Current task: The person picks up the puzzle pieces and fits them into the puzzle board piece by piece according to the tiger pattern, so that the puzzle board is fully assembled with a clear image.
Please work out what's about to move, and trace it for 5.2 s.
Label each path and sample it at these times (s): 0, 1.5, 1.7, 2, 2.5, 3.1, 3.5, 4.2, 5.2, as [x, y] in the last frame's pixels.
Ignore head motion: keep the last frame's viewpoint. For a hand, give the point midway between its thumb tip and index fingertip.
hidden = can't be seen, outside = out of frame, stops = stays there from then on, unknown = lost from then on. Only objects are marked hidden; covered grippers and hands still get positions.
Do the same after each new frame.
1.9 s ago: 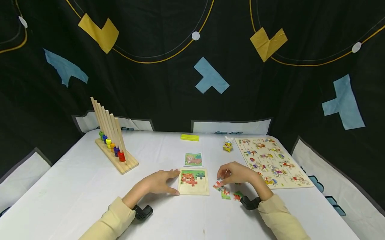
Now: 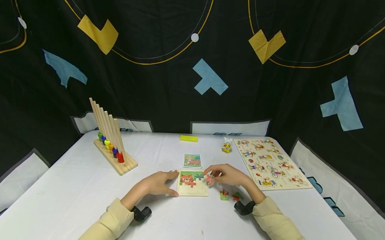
mostly red jigsaw piece: [209, 179] [200, 181] stops
right hand: [203, 177] [192, 178] [192, 178] [192, 179] [194, 180] [196, 181] [196, 181] [195, 180] [205, 173]

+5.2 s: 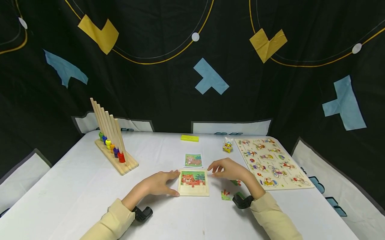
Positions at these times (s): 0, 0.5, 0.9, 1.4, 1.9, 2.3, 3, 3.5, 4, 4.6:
green and orange corner jigsaw piece: [226, 195] [226, 195] [226, 195] [225, 195] [224, 195] [224, 195] [217, 191] [205, 187] [194, 188] [186, 187]
right hand: [206, 173] [217, 177] [219, 192] [221, 195] [221, 196] [220, 195] [213, 189] [201, 183] [190, 184] [182, 185]

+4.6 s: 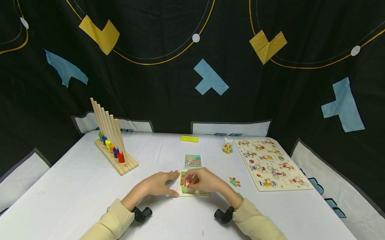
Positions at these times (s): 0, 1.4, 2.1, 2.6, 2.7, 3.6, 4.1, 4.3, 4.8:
right hand: [182, 185] [181, 186] [183, 184] [190, 180] [194, 179] [222, 178] [228, 179] stops

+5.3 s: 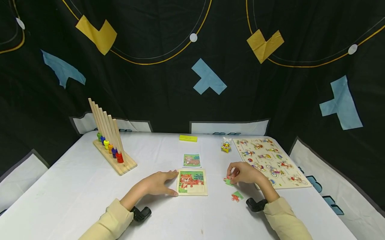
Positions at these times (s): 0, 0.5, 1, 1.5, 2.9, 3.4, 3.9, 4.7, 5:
red and green edge jigsaw piece: [229, 180] [223, 178] [213, 180] [201, 186] [193, 188] stops
right hand: [225, 178] [220, 173] [210, 175] [198, 180] [188, 187] [187, 187] [188, 187] [193, 185] [207, 182]

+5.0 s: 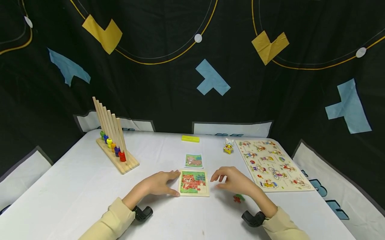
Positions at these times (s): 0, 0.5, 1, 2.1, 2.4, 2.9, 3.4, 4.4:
red and green corner jigsaw piece: [239, 198] [239, 198] [238, 199] [241, 200] [239, 198] [227, 193] [213, 189] hidden
right hand: [209, 183] [226, 193] [232, 198] [233, 199] [231, 194] [221, 191] [207, 186] unknown

